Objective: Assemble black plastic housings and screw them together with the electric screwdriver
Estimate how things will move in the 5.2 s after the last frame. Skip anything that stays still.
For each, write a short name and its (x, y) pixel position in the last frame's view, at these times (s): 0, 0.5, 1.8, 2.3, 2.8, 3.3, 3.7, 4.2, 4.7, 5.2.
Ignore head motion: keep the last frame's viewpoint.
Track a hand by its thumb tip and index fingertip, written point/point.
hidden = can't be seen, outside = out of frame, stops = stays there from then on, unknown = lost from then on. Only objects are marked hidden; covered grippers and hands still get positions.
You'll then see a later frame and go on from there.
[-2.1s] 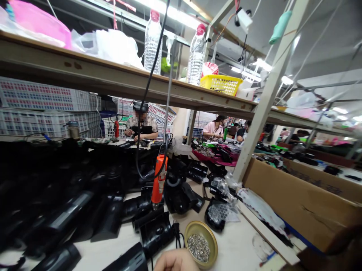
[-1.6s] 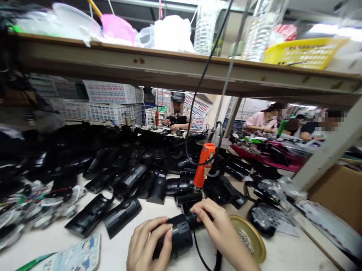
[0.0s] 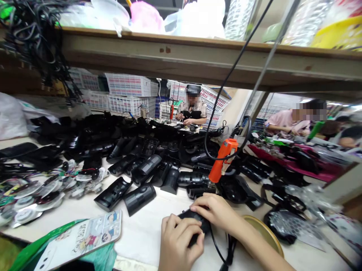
black cylindrical housing with power cord: (192, 226) (189, 224) (181, 215) (174, 208) (173, 206) (172, 207) (172, 205) (172, 205) (172, 206) (174, 208)
left hand: (197, 229)/(202, 233) (191, 224)/(194, 225) (178, 205)/(179, 207) (169, 206)/(171, 208) (171, 214)/(176, 211) (169, 215)/(177, 211) (169, 216)/(178, 210) (170, 211)/(167, 196) (170, 210)/(162, 195) (173, 218)/(166, 197)
right hand: (192, 207)/(191, 213) (201, 222)/(192, 221) (201, 214)/(197, 219) (195, 215)/(187, 199) (191, 219)/(180, 200) (192, 218)/(180, 200) (192, 218)/(181, 201) (194, 220)/(185, 210) (192, 229)/(189, 230) (190, 225)/(188, 233)

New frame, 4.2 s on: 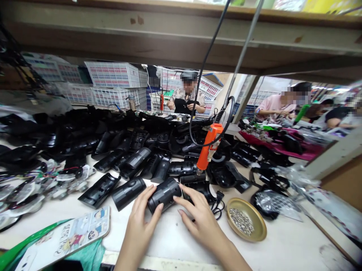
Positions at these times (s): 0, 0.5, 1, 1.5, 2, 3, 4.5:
black cylindrical housing with power cord: (165, 196) (164, 196) (165, 198) (164, 199) (170, 209) (163, 212) (167, 211)
orange electric screwdriver: (209, 147) (209, 147) (209, 147) (209, 147) (209, 147) (209, 147) (247, 181)
left hand: (159, 203)/(156, 188) (159, 202)/(152, 188) (163, 209)/(156, 190) (165, 212)/(158, 192) (161, 226)/(162, 197) (169, 217)/(164, 200) (177, 207)/(166, 196)
right hand: (183, 209)/(175, 200) (182, 217)/(179, 218) (179, 214)/(177, 222) (166, 209)/(160, 204) (242, 214)/(243, 217) (158, 199)/(160, 205) (220, 174)/(214, 172)

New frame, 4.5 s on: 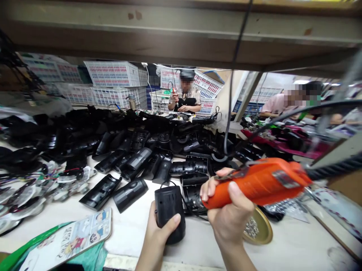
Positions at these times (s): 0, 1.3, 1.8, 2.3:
orange electric screwdriver: (255, 185) (231, 183) (222, 190) (207, 196)
left hand: (180, 210)/(168, 197) (182, 208)/(173, 193) (183, 210)/(177, 193) (180, 208)/(172, 192)
right hand: (225, 177)/(218, 174) (205, 189)/(197, 179) (194, 201)/(183, 192) (190, 192)/(178, 182)

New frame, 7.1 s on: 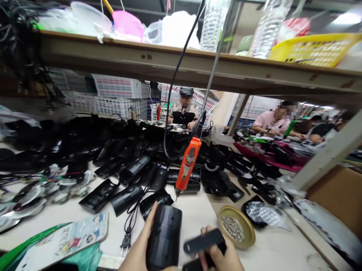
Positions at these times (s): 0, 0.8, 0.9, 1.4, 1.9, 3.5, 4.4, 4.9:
black cylindrical housing with power cord: (165, 236) (179, 227) (177, 226) (177, 224) (176, 226) hidden (176, 223) (176, 223)
orange electric screwdriver: (188, 164) (188, 164) (188, 164) (188, 164) (188, 164) (188, 164) (238, 184) (234, 186)
black U-shaped bracket: (205, 245) (192, 224) (191, 221) (189, 220) (189, 221) (190, 219) (188, 218) (185, 218)
left hand: (172, 250)/(156, 202) (177, 245)/(176, 204) (176, 242)/(174, 204) (176, 241)/(174, 205) (176, 244)/(174, 207) unknown
right hand: (213, 243)/(203, 251) (186, 229)/(181, 214) (190, 218)/(182, 212) (188, 220)/(180, 211) (184, 219)/(177, 215) (198, 198)/(195, 203) (231, 185)/(214, 183) (223, 189)/(210, 183)

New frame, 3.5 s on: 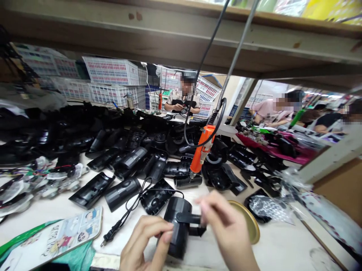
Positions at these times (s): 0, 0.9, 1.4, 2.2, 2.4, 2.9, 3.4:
orange electric screwdriver: (203, 149) (256, 188) (250, 191) (248, 195) (247, 190) (231, 174) (231, 175)
black U-shaped bracket: (191, 221) (189, 220) (185, 219) (184, 217) (187, 220) stops
right hand: (200, 198)/(196, 201) (250, 190)/(223, 184) (239, 196)/(218, 185) (248, 198)/(223, 184) (238, 191)/(218, 181) (214, 175)/(205, 171) (206, 177)/(201, 172)

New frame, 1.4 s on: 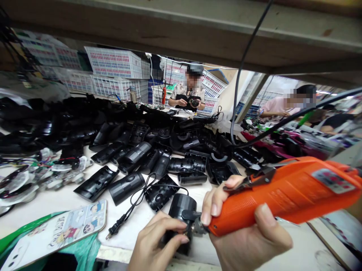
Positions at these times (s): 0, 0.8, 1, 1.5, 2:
orange electric screwdriver: (280, 197) (279, 202) (277, 196) (251, 175) (252, 177)
left hand: (183, 233)/(185, 227) (178, 222)/(178, 223) (180, 224)/(179, 208) (187, 241)/(183, 200) (185, 240)/(184, 199)
right hand: (264, 201)/(235, 187) (276, 205)/(242, 186) (262, 196)/(236, 182) (229, 175)/(218, 170) (221, 178)/(213, 171)

